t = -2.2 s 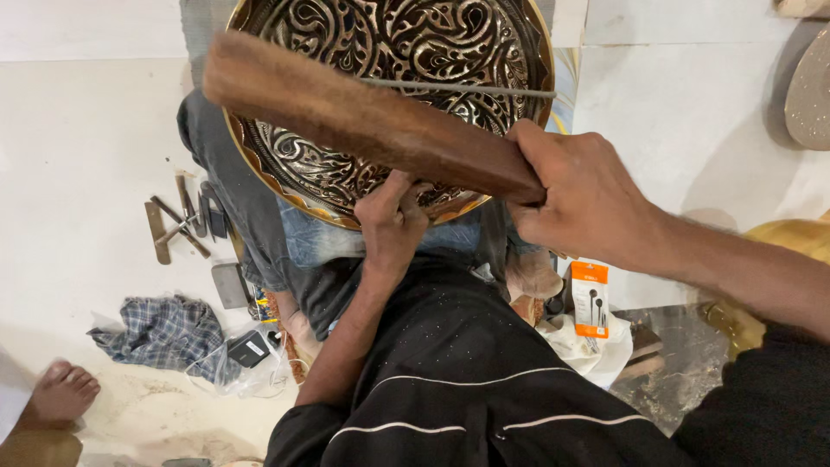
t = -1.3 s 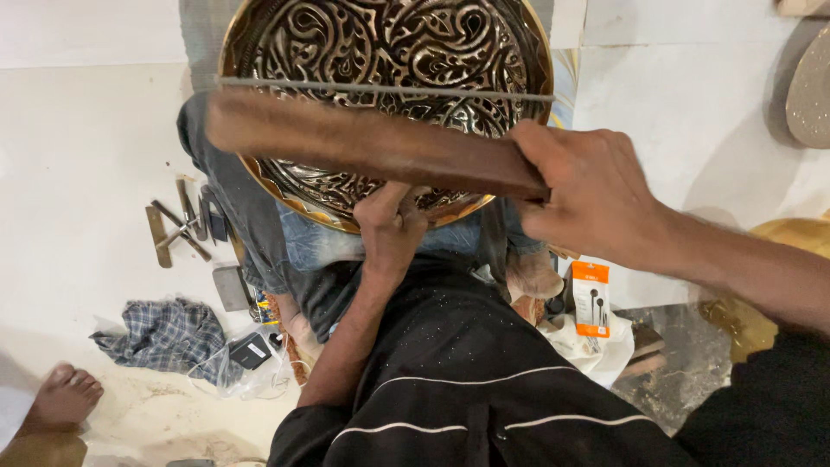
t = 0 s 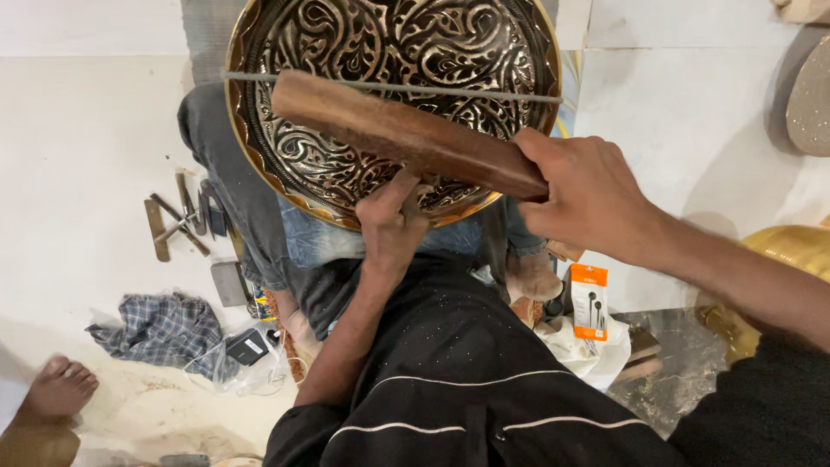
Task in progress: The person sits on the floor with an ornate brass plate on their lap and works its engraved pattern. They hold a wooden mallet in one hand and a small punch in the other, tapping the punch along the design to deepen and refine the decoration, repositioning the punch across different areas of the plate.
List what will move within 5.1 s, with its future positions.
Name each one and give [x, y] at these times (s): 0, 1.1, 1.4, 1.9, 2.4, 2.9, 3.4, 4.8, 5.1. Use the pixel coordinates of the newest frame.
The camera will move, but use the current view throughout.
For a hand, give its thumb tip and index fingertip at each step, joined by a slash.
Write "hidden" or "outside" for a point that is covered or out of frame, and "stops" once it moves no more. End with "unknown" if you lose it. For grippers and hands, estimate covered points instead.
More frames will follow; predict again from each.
wooden mallet: [412, 137] [401, 123] [415, 153] [423, 152] [456, 136] [448, 127] [454, 107] [467, 99] [442, 136]
small metal punch: hidden [424, 188] [418, 183] [407, 176] [397, 169] [438, 187] [444, 186] [445, 182] [439, 187]
left hand: [410, 186]/[418, 163] [410, 188]/[419, 167] [410, 191]/[424, 173] [412, 191]/[420, 168] [405, 183]/[401, 153] [415, 194]/[436, 171] [417, 198]/[436, 171] [414, 203]/[434, 170] [415, 205]/[430, 170]
right hand: [534, 201]/[535, 171] [524, 198]/[536, 160] [541, 203]/[548, 170] [550, 208]/[554, 174] [501, 208]/[522, 181] [500, 203]/[514, 175] [528, 191]/[542, 169] [533, 189]/[547, 172] [542, 204]/[544, 169]

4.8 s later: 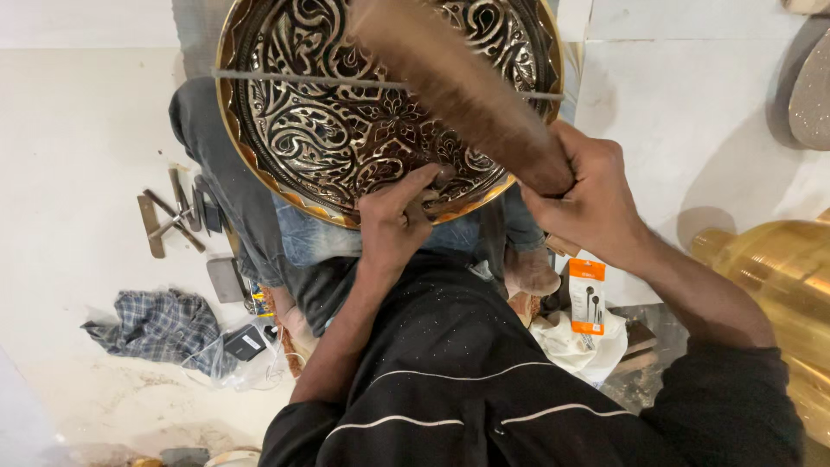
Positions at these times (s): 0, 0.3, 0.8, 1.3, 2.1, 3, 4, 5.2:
wooden mallet: [464, 93] [440, 131] [436, 151] [438, 163] [441, 154] [585, 186] [634, 58] [501, 135]
small metal punch: [442, 178] [436, 183] hidden hidden hidden [188, 191] [369, 144] [447, 175]
left hand: [411, 199]/[431, 165] [411, 201]/[427, 165] [412, 200]/[427, 174] [413, 191]/[430, 171] [411, 202]/[429, 173] [224, 183]/[181, 168] [389, 170]/[376, 127] [415, 196]/[444, 160]
right hand: [531, 185]/[546, 168] [540, 200]/[542, 164] [543, 207]/[545, 171] [548, 206]/[550, 171] [539, 208]/[538, 174] [500, 219]/[516, 210] [521, 141]/[536, 127] [502, 224]/[526, 204]

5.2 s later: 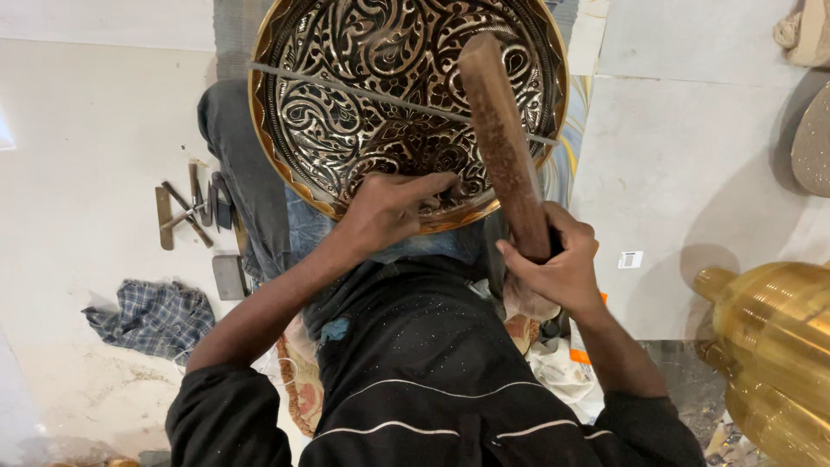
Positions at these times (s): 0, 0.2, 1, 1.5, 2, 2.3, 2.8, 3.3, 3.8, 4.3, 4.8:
wooden mallet: [508, 156] [467, 165] [455, 132] [449, 155] [445, 165] [450, 158] [454, 147] [457, 153] [450, 164] stops
small metal punch: [454, 189] [439, 186] [441, 181] hidden hidden hidden [441, 176] [442, 182] hidden hidden hidden
left hand: [421, 208]/[452, 174] [418, 203]/[446, 173] [420, 211]/[439, 169] [410, 205]/[436, 174] [407, 203]/[439, 167] [410, 202]/[438, 168] [411, 207]/[438, 169] [411, 207]/[442, 171] [414, 206]/[439, 173] [407, 203]/[438, 171] [404, 213]/[439, 174]
right hand: [504, 242]/[529, 224] [519, 240]/[528, 205] [528, 225]/[532, 188] [523, 230]/[528, 189] [524, 222]/[529, 188] [527, 230]/[530, 184] [530, 218]/[537, 185] [525, 224]/[532, 191] [515, 238]/[521, 201] [516, 231]/[527, 201] [506, 240]/[516, 202]

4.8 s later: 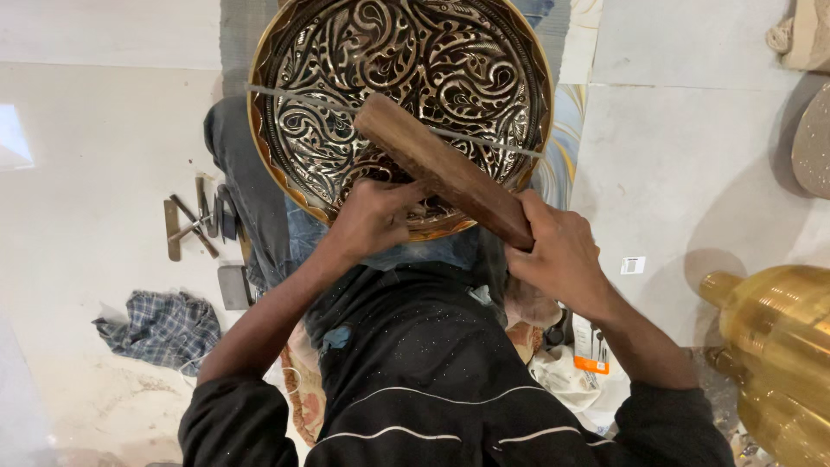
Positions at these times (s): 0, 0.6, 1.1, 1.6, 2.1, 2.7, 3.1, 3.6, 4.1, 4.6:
wooden mallet: [449, 174] [450, 174] [453, 161] [576, 184] [608, 302] [591, 289] [577, 278] [546, 225] [485, 166] [444, 147]
small metal punch: hidden hidden hidden [335, 173] [232, 176] [254, 179] [230, 193] [410, 156] [410, 154] [411, 169]
left hand: [405, 221]/[437, 183] [406, 215]/[436, 183] [414, 221]/[442, 183] [353, 182]/[345, 161] [255, 172]/[221, 150] [267, 172]/[241, 149] [246, 190]/[209, 172] [397, 158]/[410, 131] [383, 175]/[411, 141] [378, 187]/[409, 152]
right hand: [506, 246]/[514, 209] [507, 243]/[516, 205] [506, 229]/[521, 201] [493, 241]/[513, 227] [491, 236]/[506, 231] [486, 219]/[507, 218] [475, 219]/[496, 218] [456, 212]/[476, 206] [464, 231]/[482, 220] [479, 223]/[494, 198]

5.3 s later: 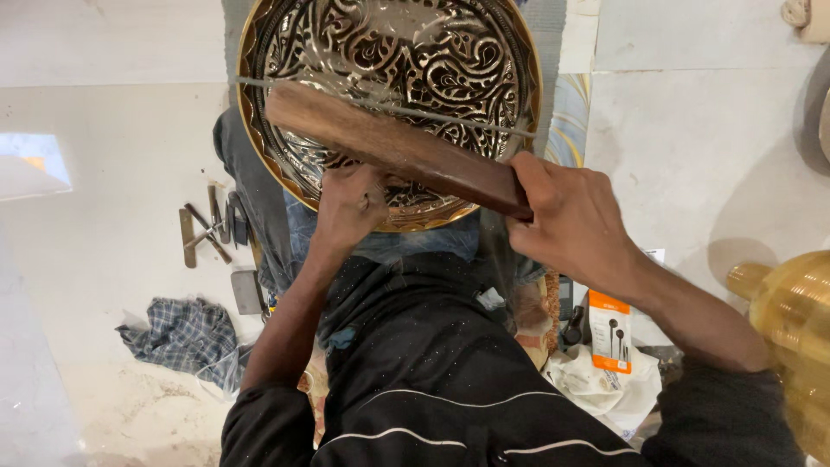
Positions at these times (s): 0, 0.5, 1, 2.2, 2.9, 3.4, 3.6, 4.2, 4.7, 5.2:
wooden mallet: [402, 150] [395, 117] [398, 149] [385, 158] [379, 117] [382, 150] [368, 120] [370, 140] [375, 148] [377, 142]
right hand: [506, 214]/[519, 182] [504, 207]/[509, 171] [503, 211]/[514, 180] [506, 214]/[513, 171] [494, 202]/[510, 168] [495, 210]/[508, 171] [492, 208]/[500, 166] [487, 209]/[493, 166] [493, 214]/[501, 174] [494, 207]/[499, 168]

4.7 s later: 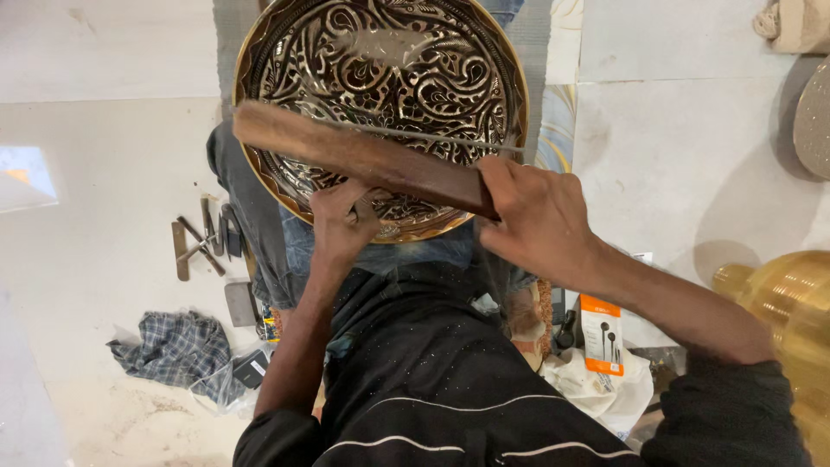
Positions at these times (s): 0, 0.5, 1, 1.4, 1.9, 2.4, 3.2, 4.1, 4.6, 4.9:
wooden mallet: [368, 160] [370, 153] [383, 115] [402, 145] [565, 190] [522, 148] [424, 93] [442, 133] [468, 115] [461, 149]
small metal punch: hidden hidden [408, 173] [409, 166] [411, 156] [411, 167] [396, 171] [401, 175] [404, 174] hidden
left hand: [364, 192]/[381, 173] [370, 195]/[384, 175] [377, 199]/[396, 161] [383, 197]/[401, 167] [412, 176]/[415, 138] [401, 181]/[410, 152] [388, 180]/[396, 159] [390, 181]/[399, 162] stops
right hand: [485, 222]/[491, 183] [486, 216]/[490, 178] [487, 208]/[493, 172] [506, 217]/[515, 185] [487, 258]/[497, 252] [504, 217]/[520, 210] [500, 186]/[514, 161] [543, 170]/[548, 144] [556, 156]/[567, 138] [564, 158]/[572, 132]

